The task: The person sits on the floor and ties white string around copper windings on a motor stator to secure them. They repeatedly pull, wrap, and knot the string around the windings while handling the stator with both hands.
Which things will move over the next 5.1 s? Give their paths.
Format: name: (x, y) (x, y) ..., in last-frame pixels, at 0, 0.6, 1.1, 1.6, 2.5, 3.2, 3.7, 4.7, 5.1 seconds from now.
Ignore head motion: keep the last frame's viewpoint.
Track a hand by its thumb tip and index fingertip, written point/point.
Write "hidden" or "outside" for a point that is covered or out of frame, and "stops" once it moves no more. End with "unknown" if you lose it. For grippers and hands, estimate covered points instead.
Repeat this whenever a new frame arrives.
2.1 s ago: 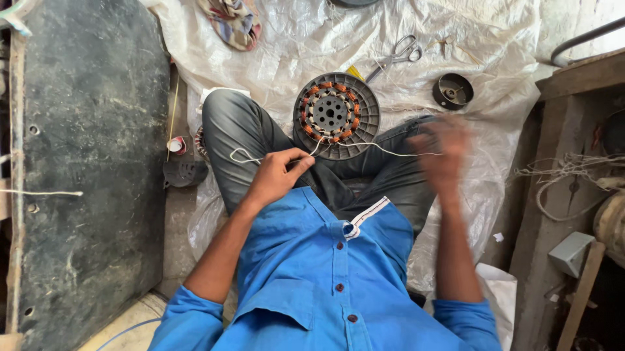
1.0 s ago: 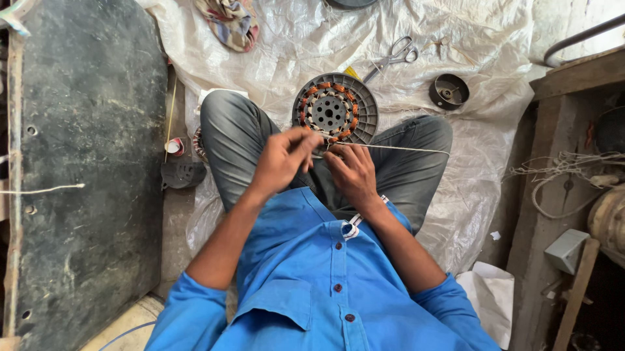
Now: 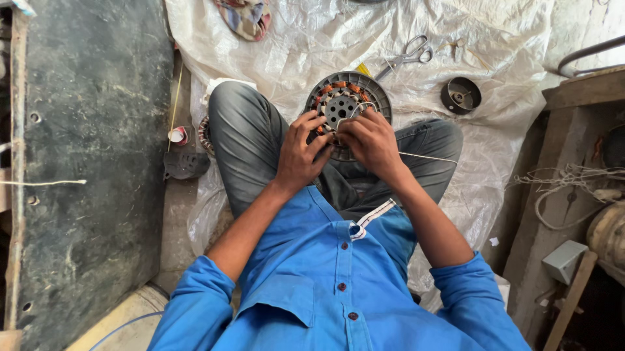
white string: (363, 122) (364, 126) (401, 135) (392, 150) (363, 181) (353, 188) (357, 188) (337, 160) (328, 163)
motor stator with copper windings: (342, 111) (342, 111) (341, 112) (343, 113) (349, 122) stops
left hand: (331, 147)/(330, 136) (335, 150)/(338, 137) (333, 149)/(336, 137) (334, 148)/(338, 136) (334, 155)/(339, 144) (339, 190)/(343, 180) (346, 199)/(350, 170) (280, 161)/(288, 156) (325, 178)/(321, 147)
right hand: (340, 136)/(343, 131) (355, 135)/(365, 131) (480, 131)/(484, 126) (353, 153)/(362, 147) (337, 180)/(335, 180) (356, 194)/(357, 189) (358, 189)/(360, 183) (382, 169)/(385, 163) (360, 177)/(363, 170)

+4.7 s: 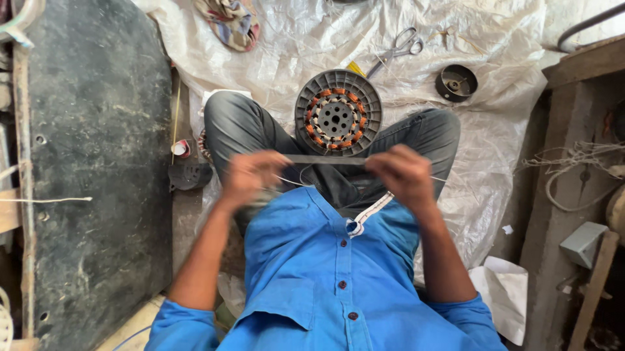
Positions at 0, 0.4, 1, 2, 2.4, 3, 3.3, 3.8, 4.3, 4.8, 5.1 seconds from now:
white string: (327, 161) (317, 164) (283, 145) (267, 159) (268, 141) (297, 160) (294, 162) (302, 157) (258, 160) (273, 149) (259, 163)
left hand: (271, 166)/(280, 160) (315, 179)/(309, 149) (300, 159)/(289, 124) (339, 190)/(338, 167) (224, 135)/(216, 119) (294, 165)/(296, 157) (280, 155)/(268, 131) (284, 159)/(289, 156) (337, 190)/(332, 156) (234, 137)/(240, 129) (274, 159)/(260, 132)
right hand: (372, 166)/(374, 160) (350, 176)/(352, 169) (343, 165)/(345, 158) (340, 181)/(341, 174) (388, 164)/(389, 159) (371, 174)/(374, 170) (363, 175)/(365, 170) (374, 172)/(377, 166) (350, 188)/(352, 184) (382, 167)/(382, 165) (387, 169)/(389, 165)

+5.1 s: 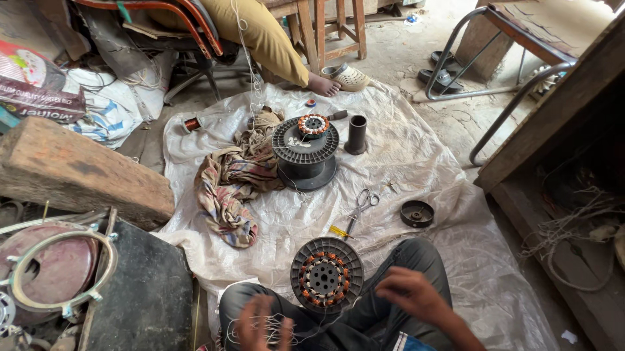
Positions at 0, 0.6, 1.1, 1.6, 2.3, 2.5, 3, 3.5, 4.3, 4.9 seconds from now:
white string: (273, 330) (266, 329) (272, 320) (275, 316) (273, 320) (271, 319) stops
left hand: (288, 323)/(271, 302) (317, 320)/(319, 319) (332, 312)/(340, 315) (342, 327)/(348, 330) (340, 315)/(336, 311) (341, 320)/(338, 313) (331, 306)/(329, 304) (344, 312)/(340, 303) (339, 318)/(334, 309) (334, 307)/(326, 295)
right hand: (379, 297)/(379, 293) (373, 312)/(369, 303) (354, 311)/(349, 305) (396, 242)/(389, 238) (344, 312)/(339, 303) (347, 317)/(339, 307) (349, 303)/(349, 297) (350, 286)/(350, 283) (340, 280)/(341, 278) (332, 278)/(334, 273)

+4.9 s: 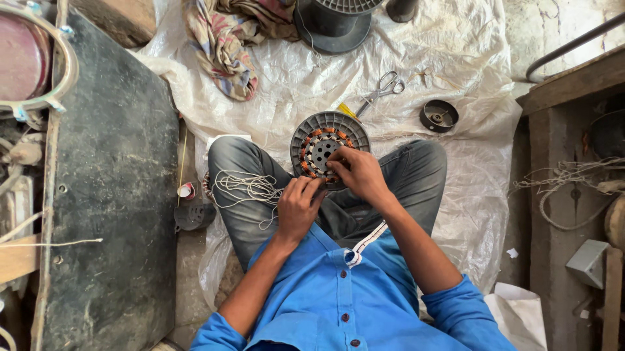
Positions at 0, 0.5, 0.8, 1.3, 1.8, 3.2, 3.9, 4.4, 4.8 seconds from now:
white string: (252, 188) (253, 189) (254, 189) (263, 196) (309, 192) (308, 187) (315, 183) (323, 183) (349, 185)
left hand: (324, 193)/(320, 180) (327, 191)/(324, 181) (328, 193)/(325, 188) (332, 228)/(334, 229) (300, 200)/(311, 208) (308, 195)/(311, 198) (302, 195)/(303, 196) (309, 197)/(309, 197) (300, 195)/(303, 196)
right hand: (329, 164)/(332, 160) (330, 162)/(333, 158) (329, 177)/(331, 163) (335, 238)/(336, 226) (504, 171)/(503, 156) (404, 184)/(394, 180) (450, 174)/(434, 172) (352, 208)/(357, 200) (520, 160)/(522, 157)

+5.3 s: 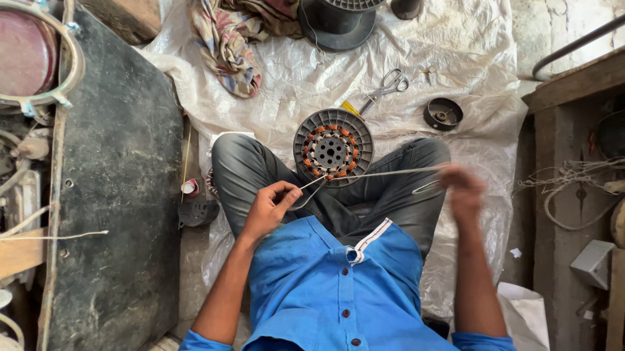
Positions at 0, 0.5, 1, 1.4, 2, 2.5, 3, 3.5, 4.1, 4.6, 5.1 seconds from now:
white string: (356, 176) (376, 186) (360, 181) (358, 182) (348, 173) (350, 172) (351, 183) (396, 176) (357, 212) (350, 208) (352, 210)
left hand: (300, 194)/(302, 194) (312, 183)/(321, 186) (323, 139)/(324, 127) (325, 187)/(328, 178) (321, 183)/(320, 175) (322, 181)/(322, 173) (327, 184)/(324, 173) (325, 186)/(322, 175) (324, 186)/(323, 174) stops
right hand: (444, 172)/(437, 169) (336, 195)/(332, 180) (335, 191)/(337, 186) (336, 194)/(339, 190) (326, 185)/(328, 180) (328, 170)/(331, 164) (348, 184)/(363, 175) (466, 165)/(474, 159) (332, 215)/(328, 207) (325, 213)/(321, 207) (325, 215)/(320, 209)

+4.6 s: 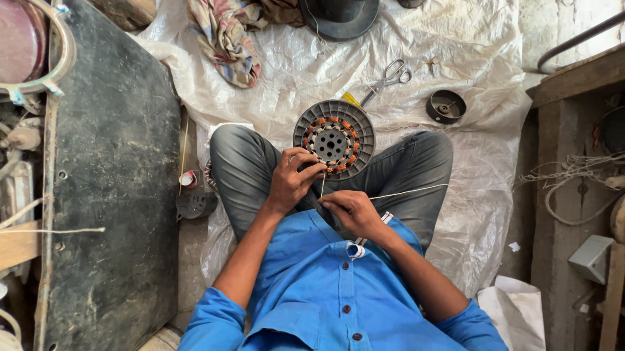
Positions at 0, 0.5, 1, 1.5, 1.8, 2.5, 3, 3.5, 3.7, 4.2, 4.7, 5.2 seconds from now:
white string: (352, 200) (353, 201) (355, 201) (357, 197) (343, 205) (327, 193) (301, 190) (296, 180) (274, 190) (268, 174) (268, 187) (269, 182)
left hand: (321, 176)/(323, 165) (322, 174)/(322, 165) (329, 200)/(335, 191) (338, 216)/(334, 193) (321, 224)/(327, 223) (315, 211)/(320, 206) (315, 202)/(313, 181) (278, 174)/(260, 147) (309, 203)/(315, 188) (328, 208)/(331, 176) (285, 185)/(268, 154) (212, 153)/(203, 142)
right hand: (327, 204)/(323, 199) (327, 206)/(322, 200) (337, 214)/(334, 207) (390, 190)/(390, 187) (360, 203)/(359, 196) (347, 198)/(348, 190) (335, 202)/(336, 194) (357, 186)/(359, 179) (340, 197)/(340, 191) (335, 193)/(335, 187) (350, 192)/(351, 186) (381, 170)/(382, 167)

